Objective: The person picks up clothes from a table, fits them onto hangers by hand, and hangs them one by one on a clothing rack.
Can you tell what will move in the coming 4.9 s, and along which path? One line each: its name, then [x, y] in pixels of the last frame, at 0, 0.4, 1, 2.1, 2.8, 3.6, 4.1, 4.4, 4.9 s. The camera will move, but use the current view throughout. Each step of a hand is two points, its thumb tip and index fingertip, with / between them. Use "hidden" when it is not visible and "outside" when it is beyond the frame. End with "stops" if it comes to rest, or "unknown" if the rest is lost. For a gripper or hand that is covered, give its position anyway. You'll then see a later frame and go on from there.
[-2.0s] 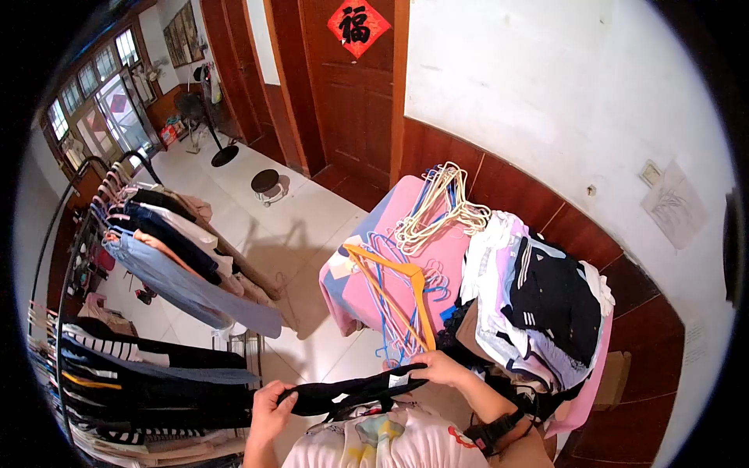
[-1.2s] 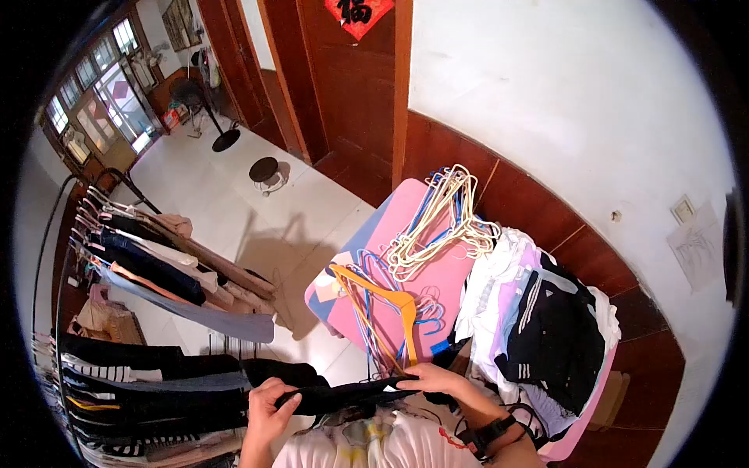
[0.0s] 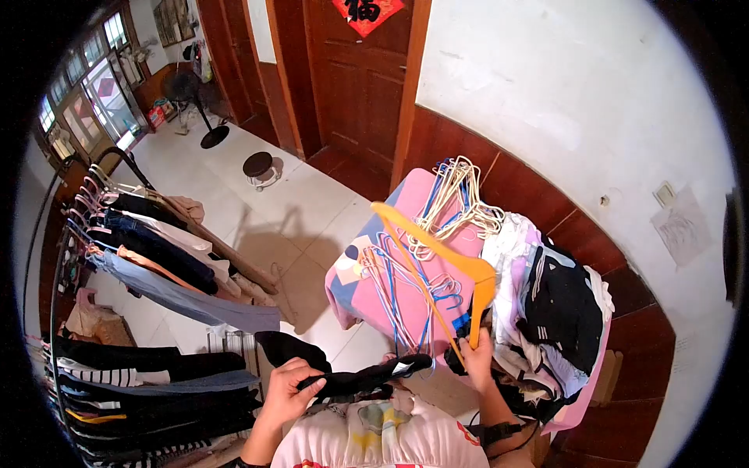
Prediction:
plain black shorts: [349, 381] [326, 362] [285, 339] [356, 363] [349, 344] [363, 333] [350, 318] [349, 321] [359, 327]
wooden hanger: [459, 271] [448, 293] [406, 328] [362, 333] [359, 289] [503, 270] [489, 294] [477, 290] [404, 293]
left hand: [325, 378]/[319, 373] [291, 352]/[287, 345] [253, 326]/[251, 318] [347, 352]/[341, 328] [347, 313]/[347, 287] [333, 290]/[337, 279] [307, 283]/[320, 269] [308, 279]/[318, 268] [352, 287]/[363, 275]
right hand: [462, 336]/[469, 335] [469, 332]/[466, 328] [444, 343]/[444, 330] [378, 352]/[392, 335] [371, 345]/[398, 264] [549, 274]/[568, 224] [526, 313]/[510, 286] [511, 304]/[491, 283] [412, 308]/[397, 296]

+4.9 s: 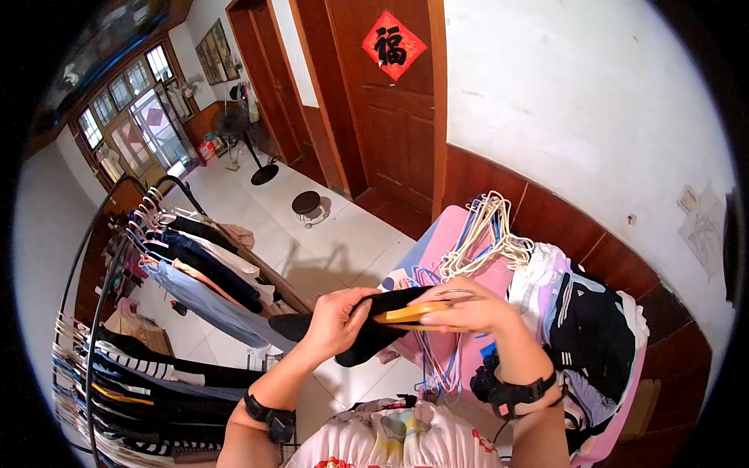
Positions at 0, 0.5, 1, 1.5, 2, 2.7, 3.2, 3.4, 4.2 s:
plain black shorts: [372, 333] [385, 339] [355, 325] [379, 338] [375, 343] [339, 364] [298, 368] [298, 374] [302, 377]
wooden hanger: [421, 312] [408, 289] [361, 268] [310, 279] [301, 281] [280, 312] [269, 325] [259, 327] [267, 335]
left hand: [368, 300]/[377, 290] [375, 306]/[380, 278] [326, 292]/[329, 258] [291, 306]/[278, 254] [289, 311]/[277, 257] [269, 309]/[276, 299] [264, 327]/[262, 313] [258, 332]/[256, 321] [266, 347]/[254, 332]
right hand: [416, 318]/[405, 309] [429, 296]/[442, 279] [417, 337]/[415, 321] [459, 322]/[509, 277] [467, 326]/[516, 276] [440, 354]/[433, 331] [399, 362]/[393, 353] [396, 373]/[403, 356] [369, 355]/[391, 257]

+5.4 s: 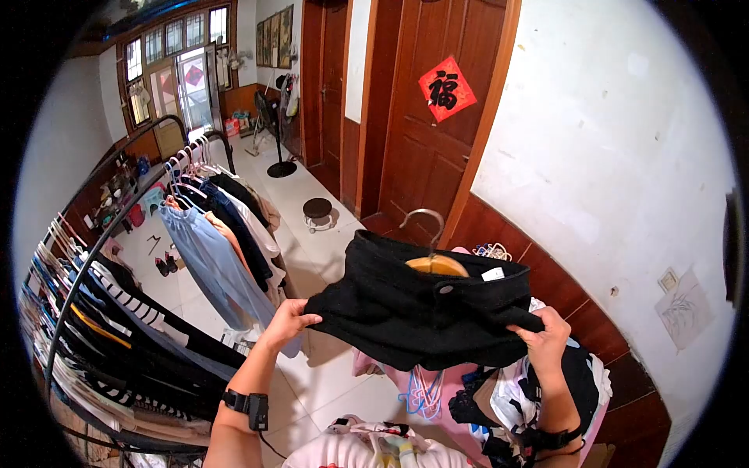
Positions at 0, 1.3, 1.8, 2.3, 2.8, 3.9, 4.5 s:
plain black shorts: [419, 314] [435, 344] [418, 358] [420, 375] [418, 381] [378, 338] [374, 328]
wooden hanger: [435, 267] [401, 283] [396, 296] [429, 339] [427, 318] [416, 280] [383, 267]
left hand: [321, 319]/[324, 313] [338, 323]/[337, 306] [336, 337]/[330, 320] [355, 359]/[343, 323] [341, 341]/[338, 325] [289, 321]/[287, 288] [310, 286]/[313, 264]
right hand: [511, 321]/[531, 316] [502, 341]/[529, 324] [485, 354]/[496, 347] [486, 369]/[496, 336] [485, 351]/[502, 325] [464, 332]/[487, 314] [449, 317]/[461, 298]

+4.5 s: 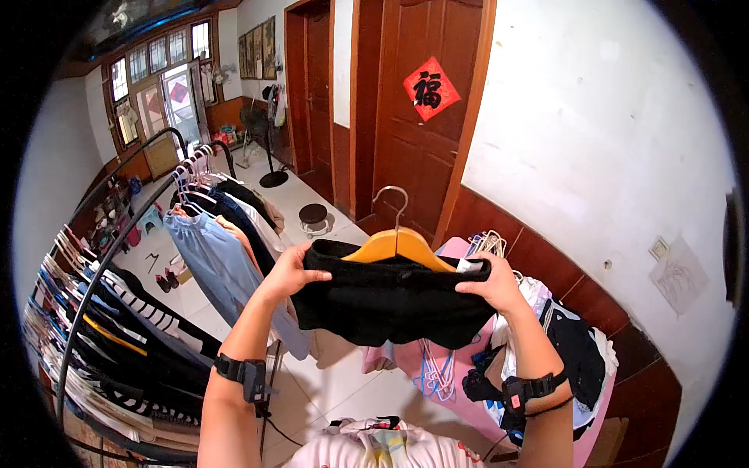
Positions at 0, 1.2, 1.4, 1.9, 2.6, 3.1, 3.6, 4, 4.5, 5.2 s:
plain black shorts: [392, 302] [345, 253] [336, 279] [313, 294] [300, 286] [277, 306] [272, 295] [279, 282] [288, 278] [275, 269]
wooden hanger: [396, 246] [327, 195] [315, 207] [276, 230] [272, 232] [250, 257] [259, 252] [273, 241] [278, 236] [265, 229]
left hand: [329, 270]/[331, 251] [273, 251]/[270, 231] [264, 261]/[262, 243] [242, 287]/[242, 281] [226, 290]/[225, 279] [218, 300]/[214, 286] [216, 291]/[209, 277] [221, 276]/[220, 259] [231, 271]/[229, 254] [220, 257]/[219, 243]
right hand: [458, 285]/[466, 267] [416, 284]/[439, 270] [419, 255]/[439, 231] [399, 250]/[421, 244] [306, 348]/[296, 319] [300, 270]/[287, 237] [303, 257]/[299, 251] [323, 258]/[318, 251] [334, 233]/[332, 218] [312, 228]/[312, 199]

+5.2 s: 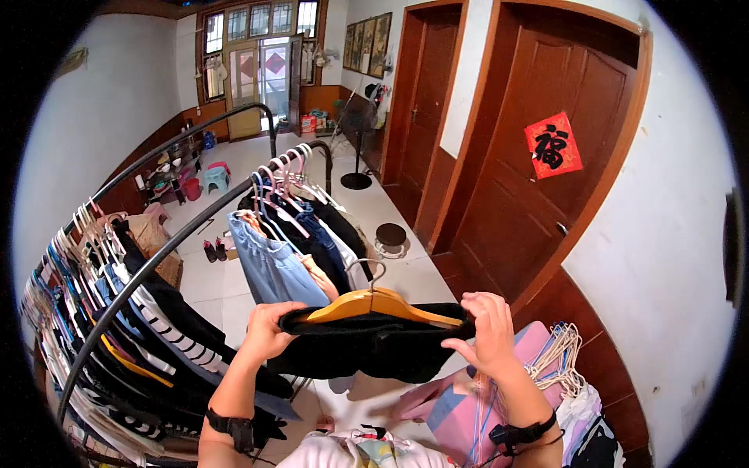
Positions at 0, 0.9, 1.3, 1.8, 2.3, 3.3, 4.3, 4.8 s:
plain black shorts: [369, 349] [281, 299] [265, 278] [272, 283] stops
wooden hanger: [373, 304] [263, 252] [257, 232] stops
black shorts with white stripes: [599, 448] [599, 448] [599, 448] [599, 448] [599, 448] [599, 448] outside outside
left hand: [303, 326]/[305, 307] [276, 306]/[243, 265] [294, 297]/[268, 256] [321, 343]/[312, 306] outside/[392, 458] outside outside outside
right hand: [446, 338]/[462, 307] [310, 309]/[311, 272] [292, 282]/[298, 249] [345, 343]/[345, 333] outside/[432, 462] outside outside outside

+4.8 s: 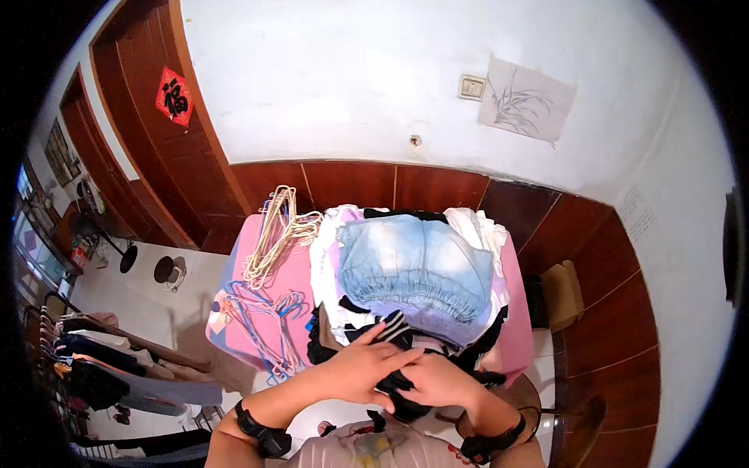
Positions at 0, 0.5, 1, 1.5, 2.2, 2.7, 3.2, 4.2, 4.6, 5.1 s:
black shorts with white stripes: [400, 369] [312, 366] [284, 366] [234, 398] [226, 437] [202, 405] [186, 400] [137, 397] [157, 400] [166, 388]
pale pink plastic hanger: hidden hidden hidden hidden [231, 329] [247, 316] [240, 313] [151, 327] [121, 378] [127, 366]
left hand: [390, 399]/[413, 351] [234, 366]/[235, 350] [179, 378]/[178, 367] [155, 414]/[145, 408] [160, 433]/[157, 428] [192, 448]/[191, 439] [170, 431]/[168, 419] [109, 403]/[104, 389] [120, 397]/[112, 375] [126, 373]/[124, 360]
right hand: [407, 388]/[403, 372] [388, 357]/[375, 345] [306, 370]/[293, 355] [248, 381]/[250, 375] [274, 400]/[272, 393] [272, 310]/[276, 300] [268, 304]/[270, 299] [184, 325]/[175, 310] [154, 372]/[146, 368] [133, 359]/[132, 352]

